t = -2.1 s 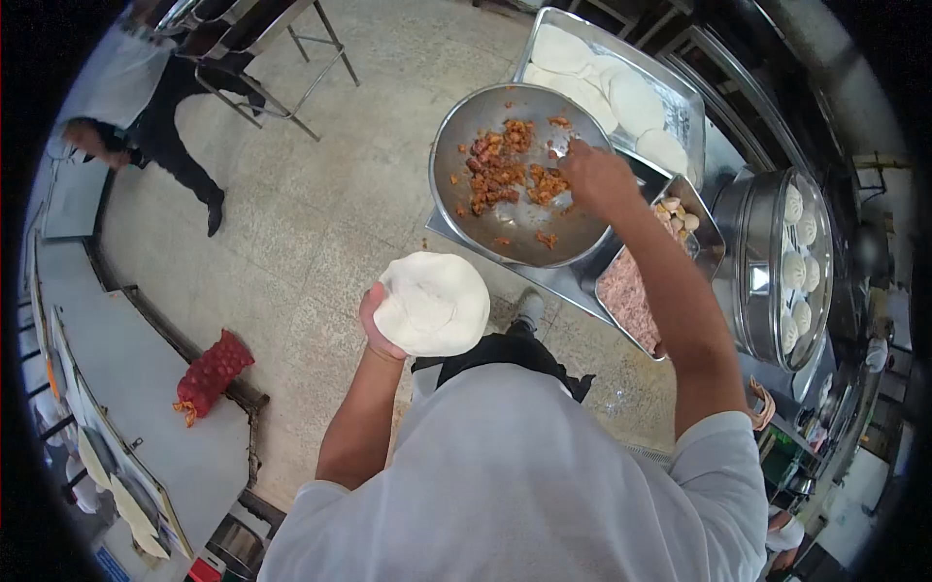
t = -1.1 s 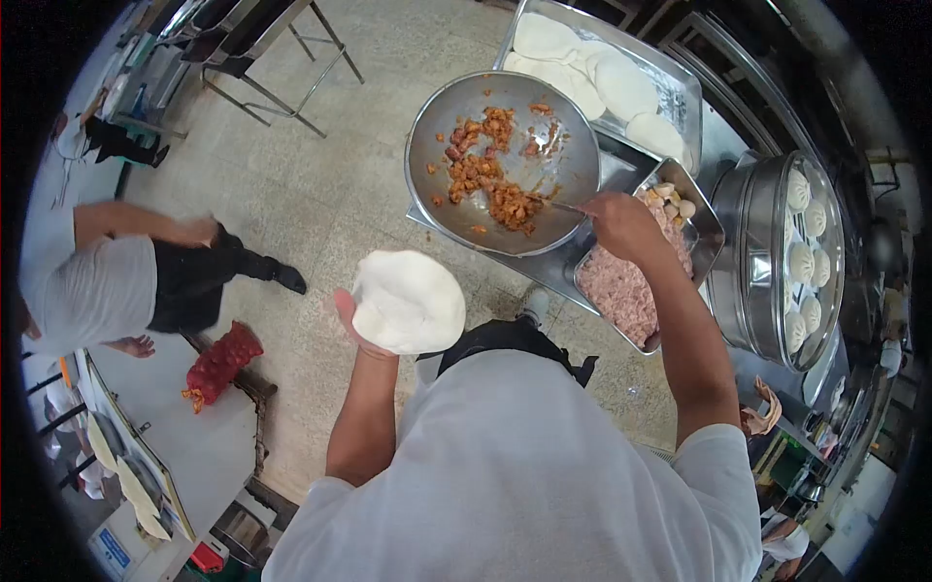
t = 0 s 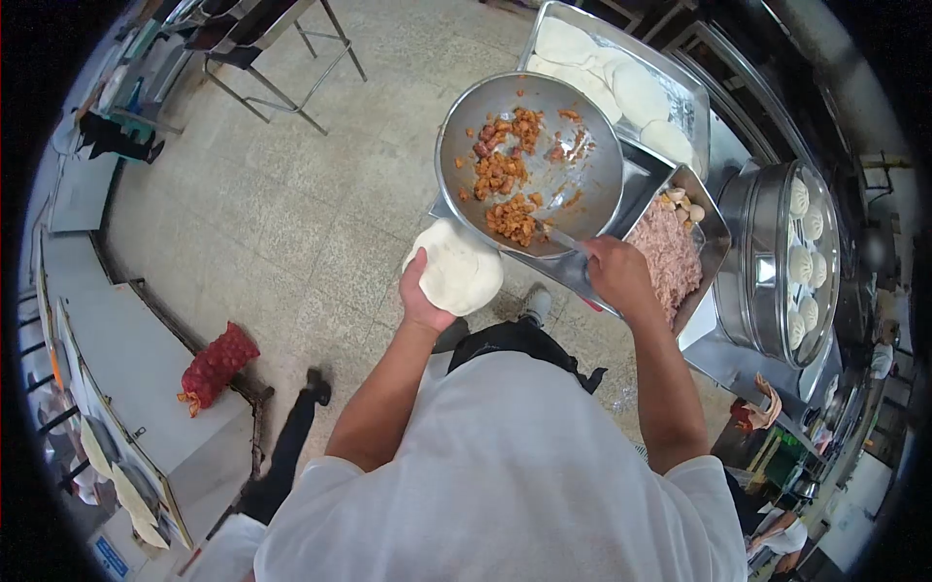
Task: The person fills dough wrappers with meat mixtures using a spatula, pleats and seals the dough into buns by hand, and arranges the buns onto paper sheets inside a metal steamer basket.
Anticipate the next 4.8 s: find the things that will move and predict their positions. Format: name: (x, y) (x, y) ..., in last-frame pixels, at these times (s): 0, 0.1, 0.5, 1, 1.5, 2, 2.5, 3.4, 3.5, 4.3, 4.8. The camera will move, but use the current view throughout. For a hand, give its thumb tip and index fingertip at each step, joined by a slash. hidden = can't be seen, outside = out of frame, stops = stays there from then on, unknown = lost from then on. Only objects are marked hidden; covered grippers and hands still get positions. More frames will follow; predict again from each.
round dough wrapper: (457, 268) (457, 267) (458, 259) (458, 252) (457, 256) (448, 264) (445, 263) (454, 262) (457, 261) (413, 273) (404, 277)
flat metal spatula: (568, 242) (562, 240) (532, 251) (554, 208) (536, 237) (506, 278) (576, 211) (532, 251) (533, 251) (562, 208) (527, 195)
left hand: (418, 247)/(454, 231) (418, 246)/(454, 229) (424, 232)/(459, 214) (421, 234)/(453, 215) (428, 242)/(452, 221) (428, 254)/(450, 229) (401, 254)/(435, 230) (418, 251)/(449, 230) (419, 249)/(450, 228) (342, 273)/(404, 235) (314, 279)/(384, 233)
right hand: (596, 260)/(586, 244) (591, 259)/(580, 244) (564, 274)/(555, 259) (587, 240)/(577, 220) (574, 254)/(562, 240) (564, 304)/(547, 289) (616, 246)/(609, 232) (588, 281)/(575, 266) (585, 282)/(572, 265) (609, 247)/(600, 225) (564, 217)/(555, 202)

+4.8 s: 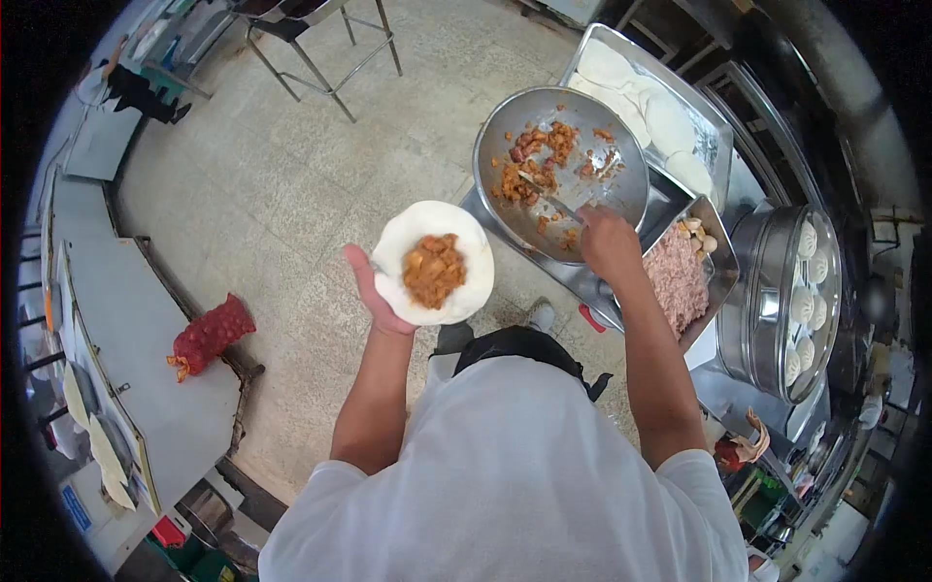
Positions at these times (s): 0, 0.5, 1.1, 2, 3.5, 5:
round dough wrapper: (433, 263) (454, 224) (454, 242) (458, 220) (455, 246) (453, 237)
flat metal spatula: (558, 204) (538, 230) (512, 245) (513, 255) (520, 266) (526, 242)
left hand: (341, 252)/(419, 217) (390, 212)/(445, 189) (434, 230)/(459, 208) (434, 220)/(445, 187) (414, 242)/(454, 209) (413, 220)/(451, 201)
right hand: (590, 229)/(583, 214) (576, 251)/(566, 237) (568, 279)/(557, 264) (572, 297)/(561, 279) (600, 281)/(581, 266) (564, 276)/(559, 257)

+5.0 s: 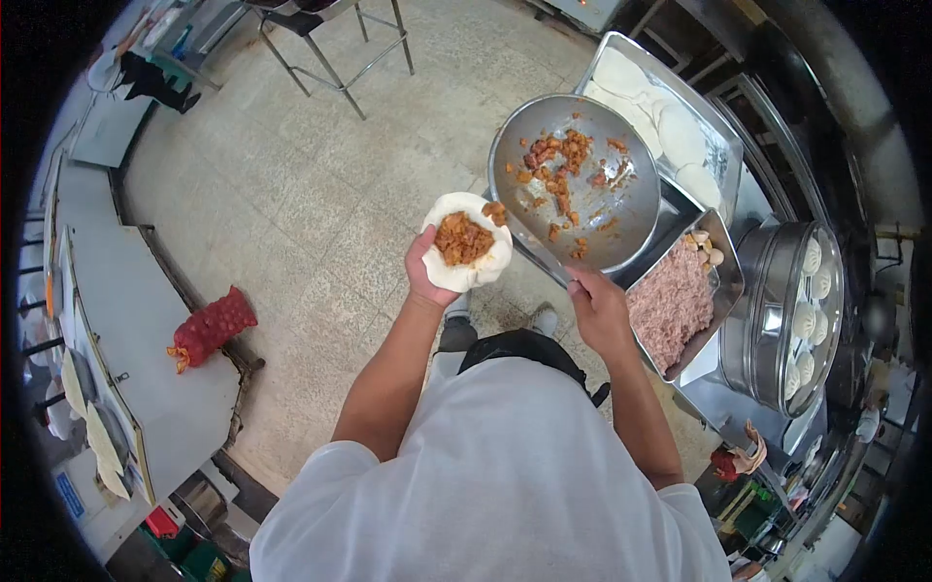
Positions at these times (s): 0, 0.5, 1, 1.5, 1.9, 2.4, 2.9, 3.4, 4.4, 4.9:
round dough wrapper: (466, 242) (458, 237) (455, 262) (452, 269) (459, 264) (466, 258) (474, 246) (470, 244) (449, 219) (440, 211)
flat metal spatula: (539, 250) (534, 239) (602, 222) (568, 236) (595, 242) (558, 249) (535, 261) (565, 252) (538, 214) (507, 227)
left hand: (427, 223)/(465, 205) (423, 229)/(454, 198) (399, 244)/(450, 226) (387, 251)/(448, 226) unknown
right hand: (575, 285)/(571, 266) (587, 300)/(576, 275) (643, 267)/(632, 247) (594, 267)/(588, 248) (612, 268)/(607, 247) (599, 282)/(589, 264) (598, 300)/(586, 282) (608, 302)/(610, 281) (565, 256)/(564, 234) (543, 283)/(534, 255)

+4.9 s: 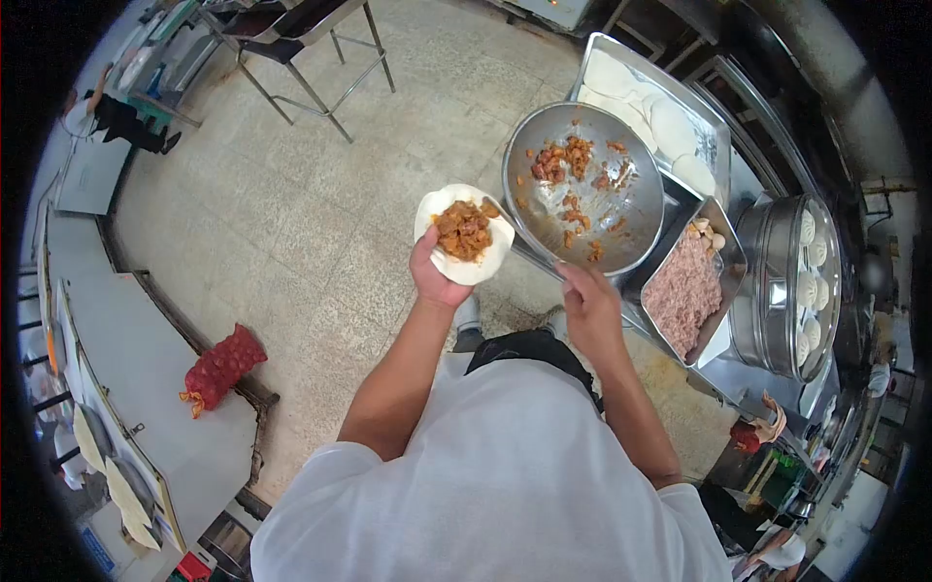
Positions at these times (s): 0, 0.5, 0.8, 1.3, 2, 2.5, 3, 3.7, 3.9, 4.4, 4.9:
round dough wrapper: (465, 233) (486, 236) (539, 276) (620, 352) (639, 349) (627, 336) (646, 337) (673, 339) (676, 337) (669, 311) (679, 319)
flat metal spatula: (532, 242) (526, 265) (576, 304) (725, 286) (685, 315) (694, 302) (674, 325) (691, 348) (700, 358) (705, 363) (705, 365)
left hand: (433, 228)/(458, 199) (449, 233)/(476, 200) (513, 270)/(536, 237) (602, 343)/(621, 321) (626, 337)/(644, 321) (619, 325)/(633, 307) unknown
right hand: (572, 291)/(561, 266) (573, 320)/(564, 297) (616, 356)/(612, 334) (733, 309)/(730, 297) (701, 325)/(691, 314) (711, 327)/(705, 314) (688, 333)/(681, 323) (705, 377)/(711, 367) (715, 387)/(719, 377) (720, 403)/(726, 391) (725, 402)/(731, 389)

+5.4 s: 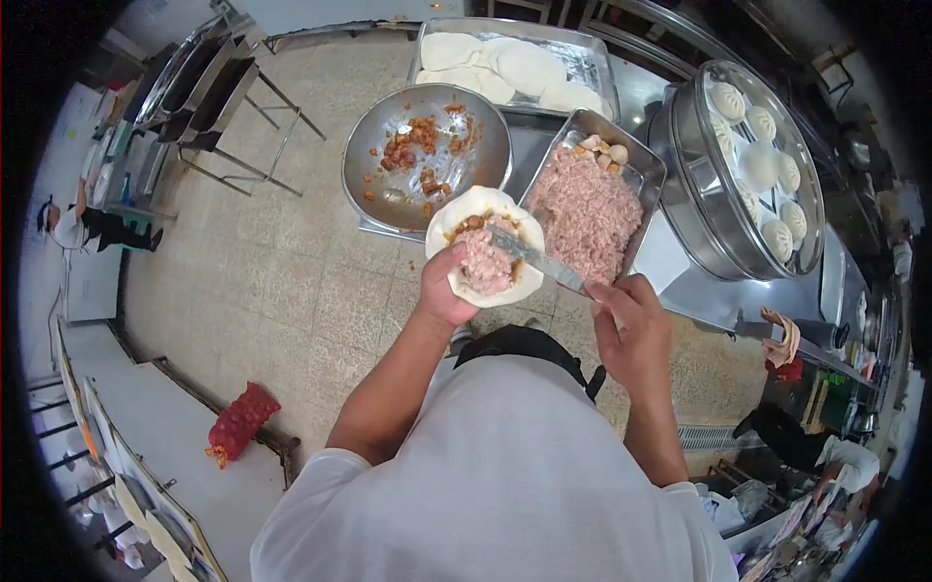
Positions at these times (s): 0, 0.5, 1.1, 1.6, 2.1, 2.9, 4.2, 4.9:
round dough wrapper: (485, 247) (444, 268) (459, 274) (445, 287) (465, 275) (486, 272) (474, 265) (441, 227)
flat metal spatula: (546, 263) (615, 263) (559, 283) (572, 254) (590, 253) (537, 287) (599, 259) (531, 245)
left hand: (461, 246)/(488, 210) (389, 276)/(428, 230) (401, 283)/(448, 227) (383, 296)/(430, 256) (433, 272)/(463, 243) (450, 248)/(495, 233) (434, 262)/(469, 234) (409, 240)/(443, 193)
right hand: (600, 305)/(592, 283) (644, 275)/(637, 257) (622, 303)/(617, 287) (614, 269)/(604, 257) (621, 277)/(618, 268) (614, 292)/(601, 282) (631, 283)/(629, 273) (567, 299)/(565, 283)

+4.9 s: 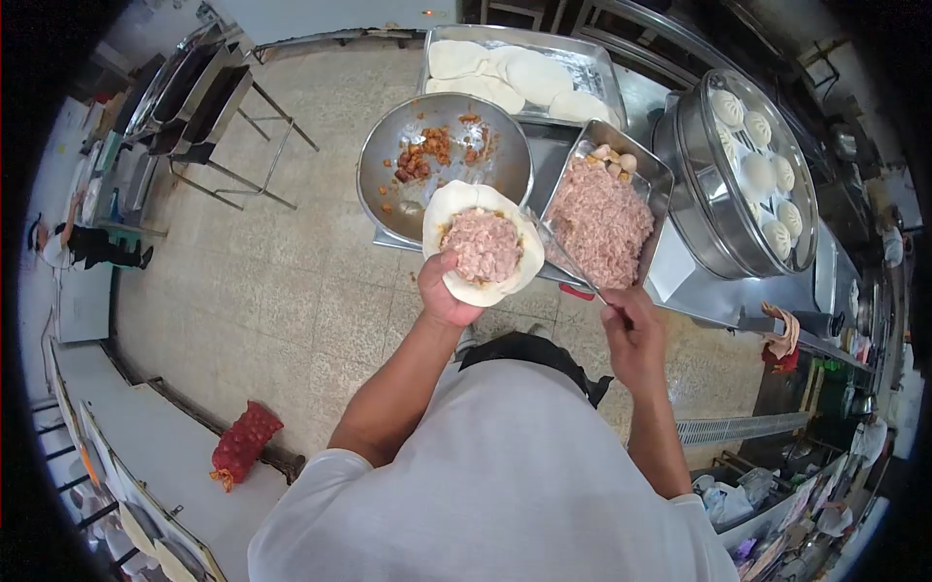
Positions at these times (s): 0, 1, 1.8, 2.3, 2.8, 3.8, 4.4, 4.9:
round dough wrapper: (482, 243) (545, 262) (504, 276) (509, 268) (526, 289) (527, 295) (544, 318) (552, 325)
flat metal spatula: (569, 259) (595, 286) (664, 268) (668, 281) stops
left hand: (453, 257)/(479, 208) (502, 262)/(527, 224) (410, 251)/(489, 217) (395, 269)/(492, 210) (401, 251)/(524, 224) (420, 271)/(503, 225) (442, 277)/(536, 247) (467, 281)/(558, 264)
right hand: (605, 310)/(604, 294) (619, 336)/(616, 321) (701, 298)/(695, 286) (590, 301)/(579, 293) (603, 314)/(583, 315) (585, 309)/(579, 315) (602, 318)/(598, 307) (606, 318)/(605, 312)

